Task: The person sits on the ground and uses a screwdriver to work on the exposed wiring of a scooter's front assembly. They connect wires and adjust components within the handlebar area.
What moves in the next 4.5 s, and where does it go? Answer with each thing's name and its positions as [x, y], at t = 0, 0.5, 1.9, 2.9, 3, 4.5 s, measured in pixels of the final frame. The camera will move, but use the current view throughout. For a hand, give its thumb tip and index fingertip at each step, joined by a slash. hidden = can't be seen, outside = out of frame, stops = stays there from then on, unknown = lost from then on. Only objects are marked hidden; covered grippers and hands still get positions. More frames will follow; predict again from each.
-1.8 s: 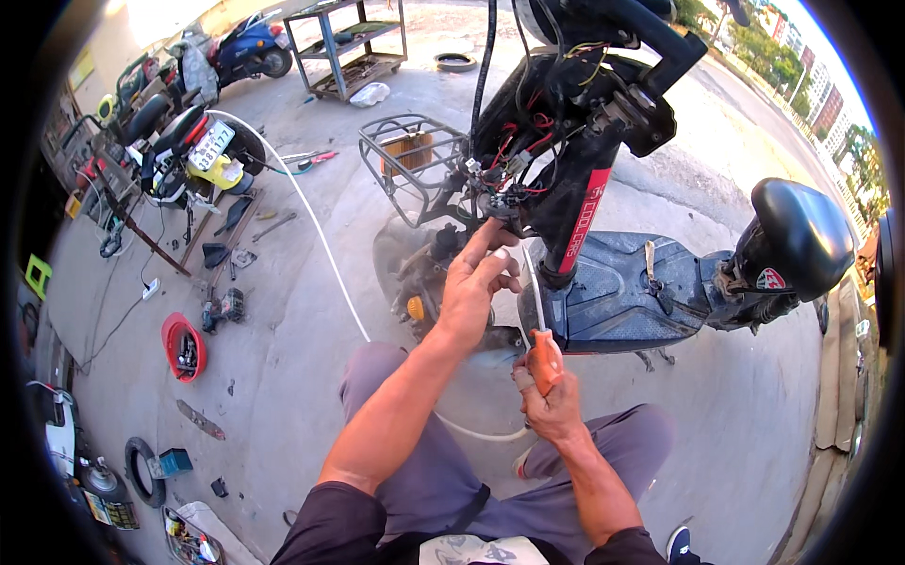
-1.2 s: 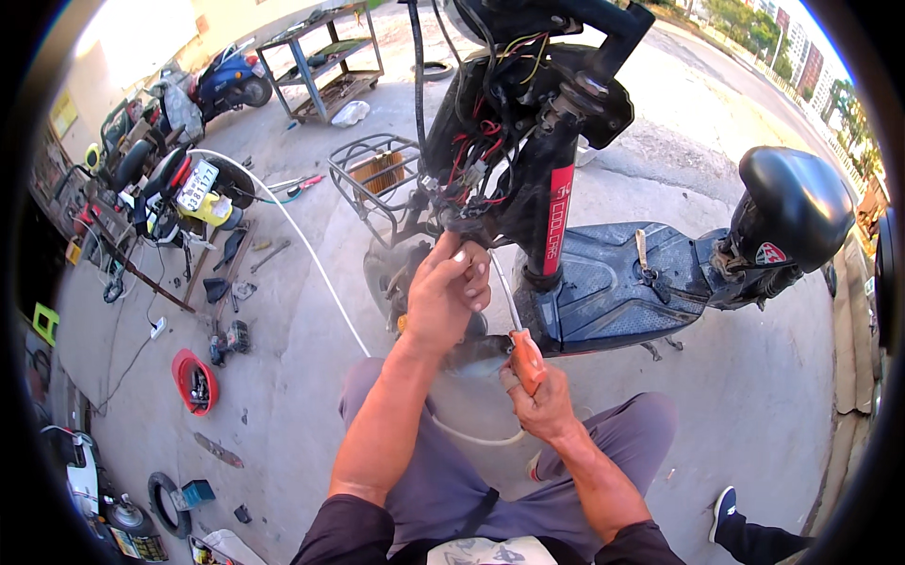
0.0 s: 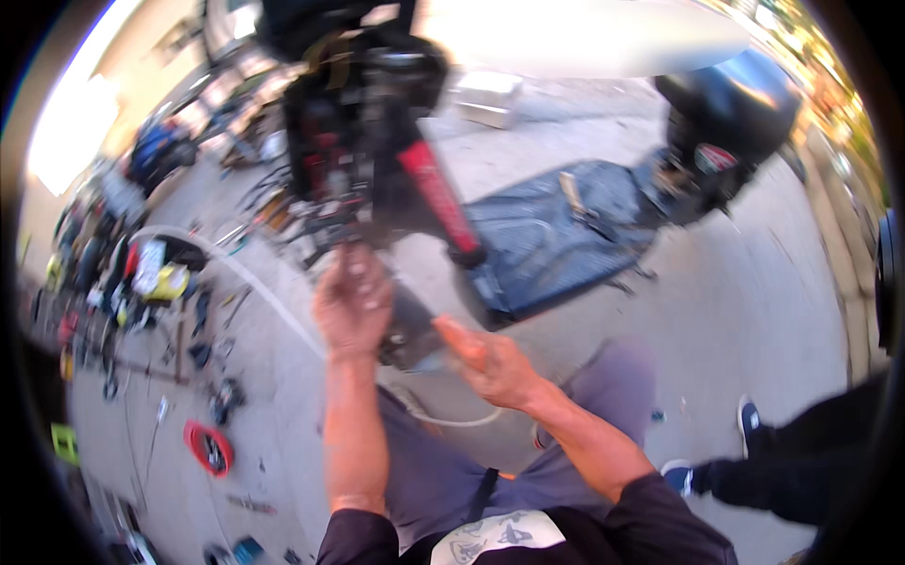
orange-handled screwdriver: [450, 333] [438, 371] stops
keys with black fob and tan strap: [584, 209] [584, 209] [575, 138] [435, 96] [433, 95] [408, 80]
left hand: [330, 263]/[343, 245] [347, 279]/[356, 229] [330, 336]/[325, 321] [309, 329]/[283, 299] [309, 327]/[282, 298] [289, 325]/[270, 304]
right hand: [450, 364]/[445, 328] [467, 391]/[466, 367] [571, 141]/[575, 130] [440, 100]/[432, 86] [441, 99]/[432, 84] [412, 87]/[403, 62]

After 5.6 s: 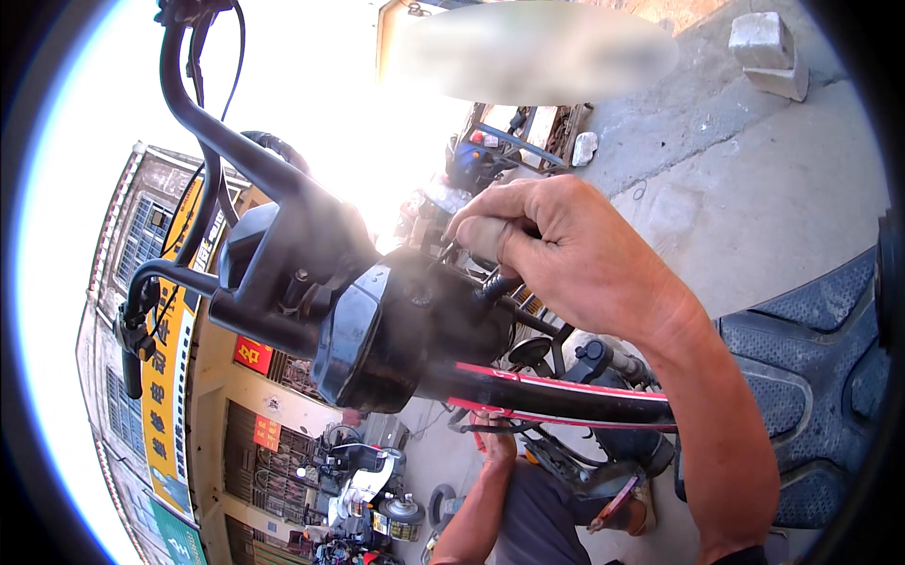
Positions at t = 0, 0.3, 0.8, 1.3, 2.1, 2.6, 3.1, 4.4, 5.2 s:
keys with black fob and tan strap: [488, 254] [478, 251] [468, 261] [471, 268] [526, 285] [554, 294] [543, 301] [419, 368] hidden
left hand: [496, 412]/[500, 403] [509, 410]/[504, 400] [504, 412]/[502, 401] [515, 410]/[511, 409] [501, 402]/[508, 381] [493, 406]/[503, 387] [481, 412]/[495, 393] [486, 409]/[496, 390] [486, 428]/[489, 413]
right hand: [474, 239]/[465, 226] [467, 268]/[447, 240] [477, 263]/[441, 238] [445, 284]/[426, 267] [458, 266]/[460, 257] [470, 253]/[480, 257] [461, 255]/[476, 253] [323, 233]/[392, 236] outside

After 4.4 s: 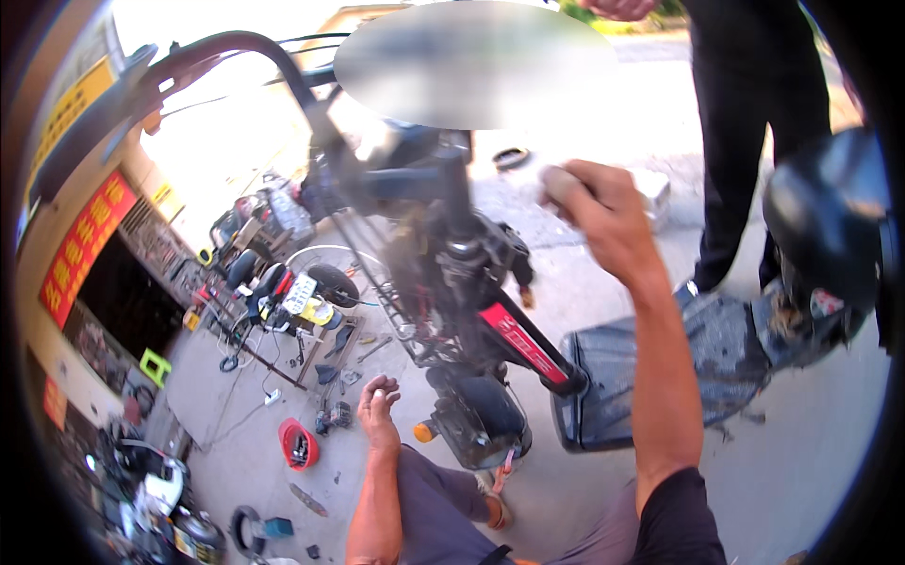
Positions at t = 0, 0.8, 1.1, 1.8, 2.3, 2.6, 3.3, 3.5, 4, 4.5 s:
orange-handled screwdriver: [502, 473] [502, 473] [502, 473] [502, 473] [502, 473] [502, 473] [516, 474] [547, 461] [552, 484] [548, 425]
left hand: [377, 393]/[383, 380] [385, 408]/[386, 395] [364, 409]/[368, 396] [406, 402]/[409, 390] [382, 358]/[393, 364] [399, 353]/[408, 359] [482, 495]/[499, 468] [515, 500]/[531, 457] [513, 520]/[519, 486] [465, 485]/[488, 439]
right hand: [544, 186]/[540, 204] outside [378, 564]/[391, 553] [515, 448]/[534, 449] [549, 418]/[565, 430] [534, 420]/[548, 432] [557, 436]/[553, 451] [556, 450]/[556, 464] [550, 466]/[558, 452] [449, 496]/[482, 448]

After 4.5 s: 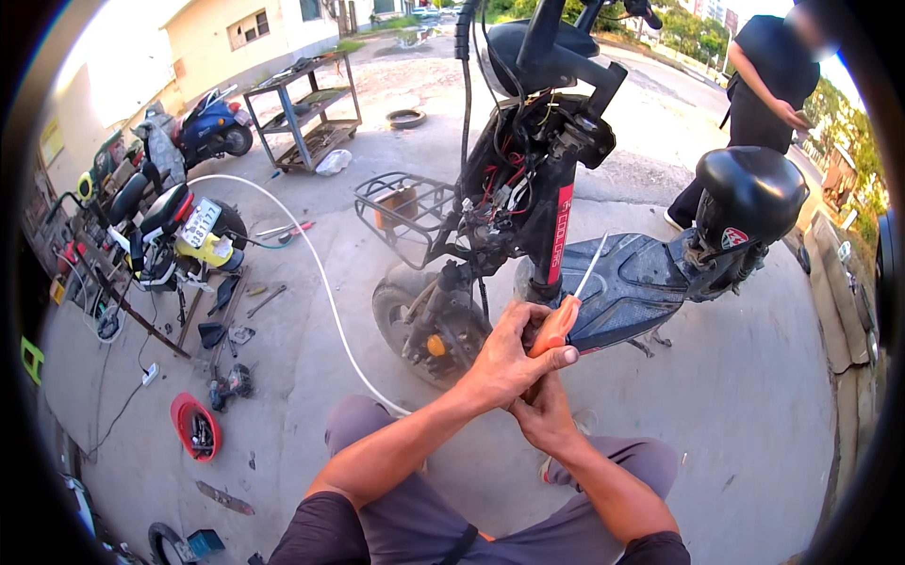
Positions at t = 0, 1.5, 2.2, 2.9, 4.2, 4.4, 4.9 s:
orange-handled screwdriver: [561, 316] [516, 352] [401, 361] [311, 363] hidden hidden hidden
long white hose: [320, 268] [320, 268] [321, 234] [304, 226] stops
left hand: [574, 349]/[549, 316] [466, 244]/[460, 215] [385, 325]/[397, 294] [298, 313]/[298, 312] [483, 237]/[469, 229] [479, 241]/[469, 231] [487, 249]/[472, 223]
right hand: [502, 400]/[526, 336] [495, 390]/[506, 366] [411, 366]/[426, 312] [499, 285]/[503, 281] [513, 256]/[539, 235] [511, 255]/[535, 234] [513, 258]/[523, 252]

